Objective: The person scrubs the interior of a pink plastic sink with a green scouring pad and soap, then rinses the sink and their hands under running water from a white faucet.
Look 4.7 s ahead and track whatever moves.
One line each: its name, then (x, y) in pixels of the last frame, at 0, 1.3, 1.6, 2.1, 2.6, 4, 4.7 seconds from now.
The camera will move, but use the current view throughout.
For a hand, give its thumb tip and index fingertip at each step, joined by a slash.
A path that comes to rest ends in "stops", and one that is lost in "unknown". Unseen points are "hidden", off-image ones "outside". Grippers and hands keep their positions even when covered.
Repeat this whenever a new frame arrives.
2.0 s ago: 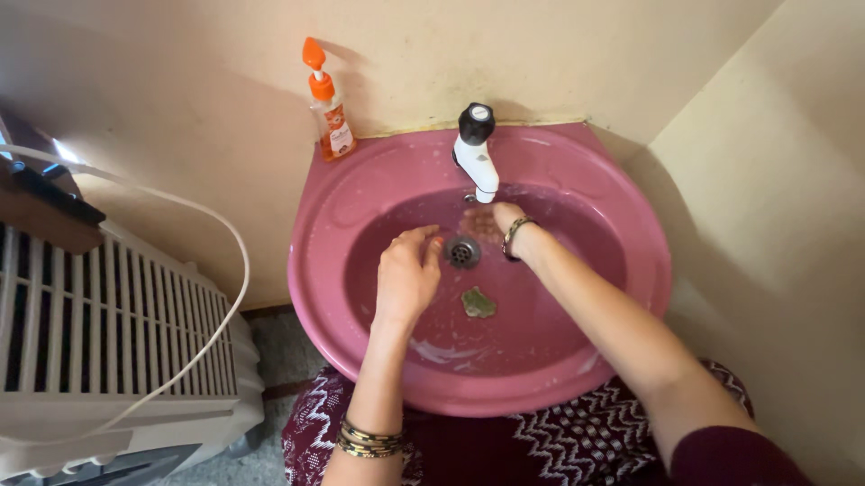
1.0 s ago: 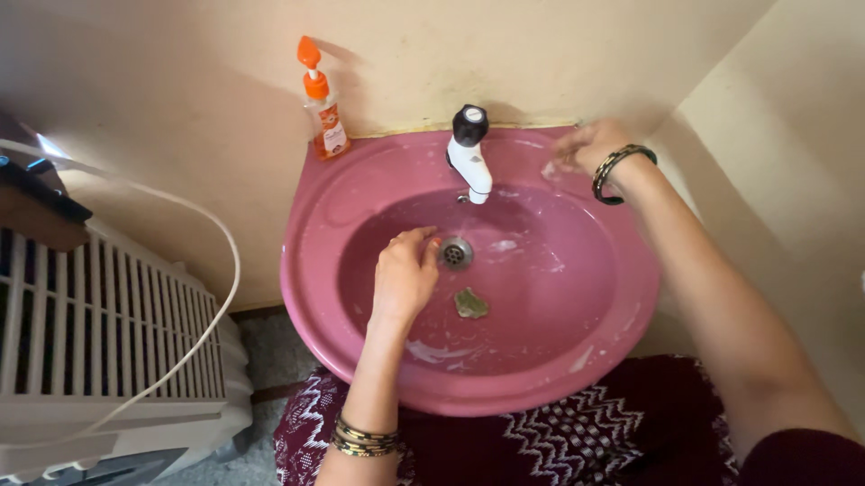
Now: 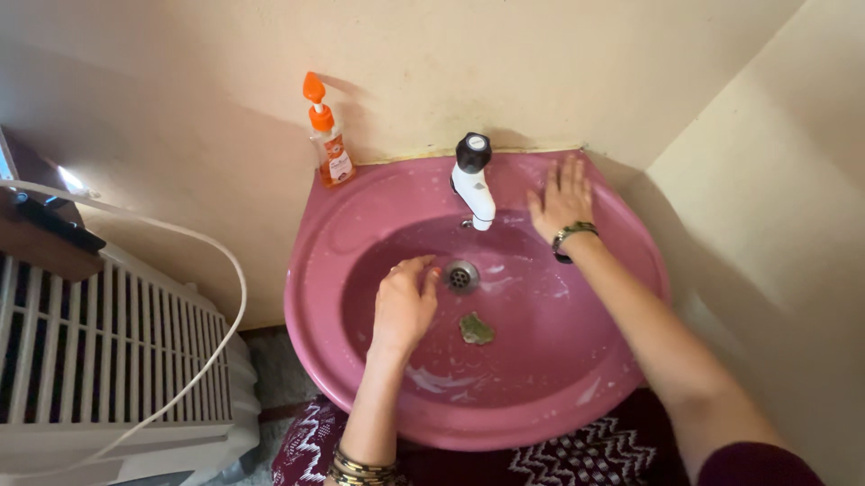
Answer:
left hand: (433, 271)/(429, 257) (433, 270)/(431, 256) (427, 267)/(423, 253) (415, 265)/(415, 251) (408, 264)/(407, 250) (414, 254)/(416, 238) (399, 250)/(402, 234)
right hand: (530, 192)/(546, 162) (473, 262)/(470, 245) (477, 221)/(463, 230) (470, 235)/(465, 238) (464, 148)/(452, 143) (360, 253)/(348, 234) (358, 238)/(369, 218)

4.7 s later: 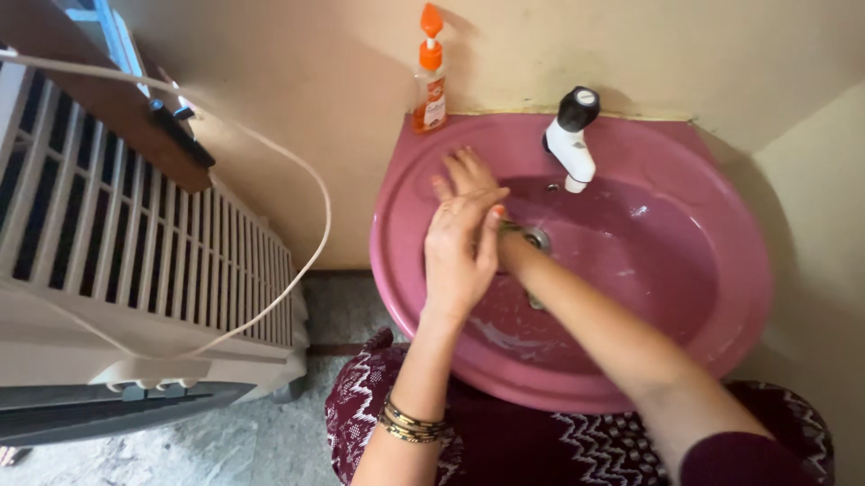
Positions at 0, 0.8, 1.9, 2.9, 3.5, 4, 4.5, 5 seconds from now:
left hand: (496, 208)/(501, 192) (438, 200)/(447, 190) (447, 201)/(453, 197) (484, 205)/(489, 201) (501, 197)/(507, 194) (512, 204)/(518, 199) (516, 209)/(521, 204) (506, 208)/(513, 203)
right hand: (436, 192)/(448, 174) (443, 298)/(429, 274) (518, 367)/(512, 307) (642, 370)/(642, 322) (636, 286)/(650, 275) (640, 268)/(689, 224) (638, 289)/(726, 268) (636, 310)/(721, 288)

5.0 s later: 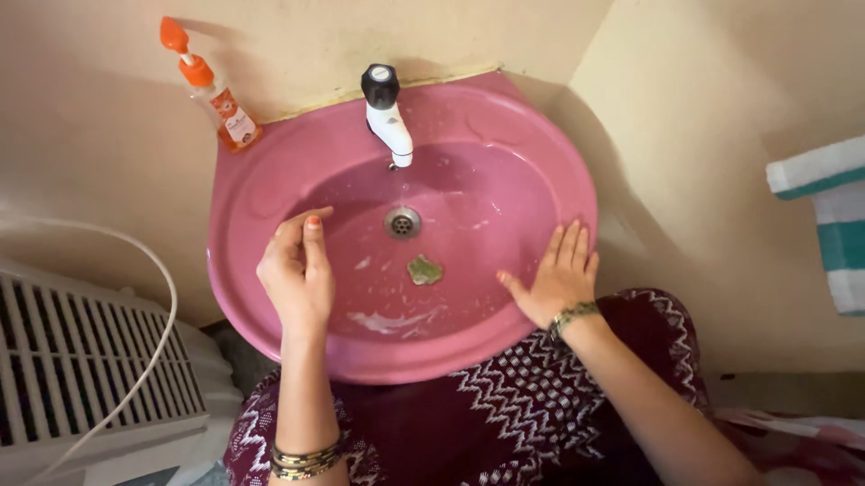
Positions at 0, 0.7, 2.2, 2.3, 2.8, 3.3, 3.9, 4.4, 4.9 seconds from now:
left hand: (312, 216)/(322, 208) (330, 217)/(338, 211) (317, 219)/(326, 213) (314, 219)/(323, 213) (315, 222)/(321, 216) (315, 220)/(323, 216) (337, 223)/(344, 217) (287, 222)/(298, 214) (248, 222)/(262, 217)
right hand: (501, 261)/(563, 214) (491, 218)/(547, 162) (395, 214)/(395, 166) (406, 206)/(407, 178) (398, 190)/(386, 211) (404, 217)/(395, 226) (418, 199)/(410, 204) (418, 172)/(412, 173) (379, 228)/(366, 231)

